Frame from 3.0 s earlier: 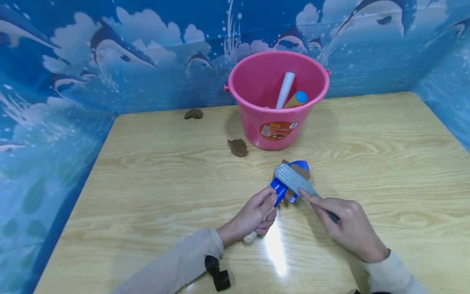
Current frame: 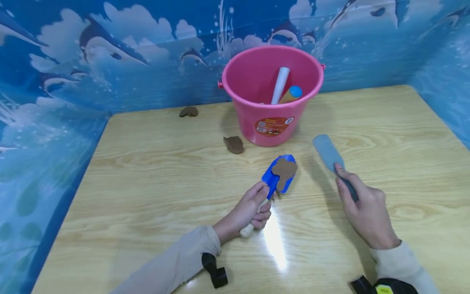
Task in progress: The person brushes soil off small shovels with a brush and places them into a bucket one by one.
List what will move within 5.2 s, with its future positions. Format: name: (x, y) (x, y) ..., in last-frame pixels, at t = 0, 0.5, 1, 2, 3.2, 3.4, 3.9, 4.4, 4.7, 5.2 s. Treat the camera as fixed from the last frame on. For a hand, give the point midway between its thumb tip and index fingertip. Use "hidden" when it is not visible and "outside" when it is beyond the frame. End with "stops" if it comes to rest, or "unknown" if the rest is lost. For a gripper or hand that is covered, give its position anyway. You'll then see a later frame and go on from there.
small blue shovel with pale handle: (271, 187) (271, 188) (273, 189) (272, 193) (278, 192) (278, 192) (276, 191) (276, 196) (275, 189) (274, 194)
gray-blue brush: (337, 166) (297, 186) (313, 176) hidden (346, 166) (342, 165) (312, 180) (291, 194) (324, 177) (296, 192)
brown piece of soil: (284, 171) (289, 168) (288, 172) (291, 171) (308, 144) (290, 147) stops
right hand: (330, 180) (300, 195) (310, 190) unknown

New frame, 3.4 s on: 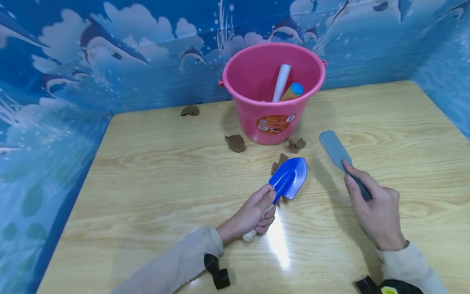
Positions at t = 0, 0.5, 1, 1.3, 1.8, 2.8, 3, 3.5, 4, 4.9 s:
small blue shovel with pale handle: (280, 190) (278, 190) (278, 195) (277, 188) (276, 192) (290, 199) (291, 199) (275, 184) (274, 191) (244, 83)
gray-blue brush: (344, 163) (314, 178) (292, 192) (327, 175) (298, 190) (307, 181) (342, 163) (312, 179) (295, 193) (347, 174)
left hand: (278, 198) (277, 196) (278, 198) (275, 195) (276, 195) (285, 210) (286, 212) (273, 191) (276, 192) (231, 93)
right hand: (342, 174) (318, 187) (303, 201) (330, 187) (308, 197) (314, 188) (341, 173) (317, 187) (305, 200) (352, 179)

